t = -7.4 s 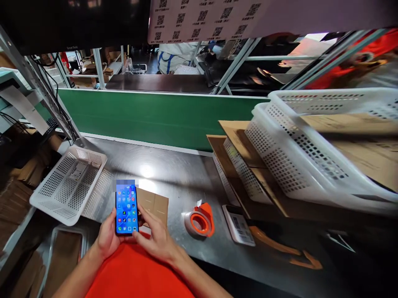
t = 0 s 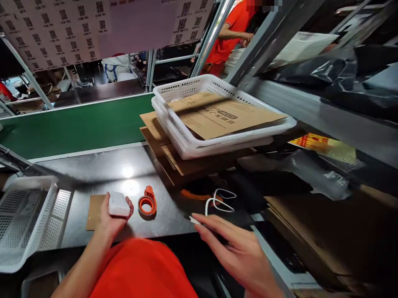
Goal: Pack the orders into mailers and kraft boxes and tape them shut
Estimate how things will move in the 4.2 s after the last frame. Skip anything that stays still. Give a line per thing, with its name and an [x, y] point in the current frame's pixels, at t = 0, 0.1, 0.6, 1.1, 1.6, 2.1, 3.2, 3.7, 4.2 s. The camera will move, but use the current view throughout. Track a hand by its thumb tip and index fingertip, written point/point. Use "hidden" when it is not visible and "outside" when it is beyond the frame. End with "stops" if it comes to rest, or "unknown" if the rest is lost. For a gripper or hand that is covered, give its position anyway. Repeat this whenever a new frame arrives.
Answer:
white power bank: [119, 204] [116, 205] [114, 206] [117, 217] [120, 220] [128, 224] [137, 233] [138, 241] [137, 237]
white charging cable: [215, 200] [207, 202] [195, 196] [189, 190] [189, 184] [193, 187] [183, 186] [183, 193] [183, 192]
left hand: [110, 192]/[118, 194] [108, 194]/[113, 196] [120, 221]/[117, 198] [123, 234]/[117, 204] [117, 227]/[125, 199] [126, 242]/[136, 206] [133, 241]/[139, 212] [136, 248]/[141, 220] [131, 246]/[139, 219]
right hand: [196, 225]/[188, 216] [184, 223]/[176, 215] [158, 211]/[151, 207] [152, 207]/[147, 205] [157, 199]/[150, 199] [160, 210]/[155, 209] [153, 224]/[150, 225] [153, 232]/[150, 233] [150, 232]/[145, 230]

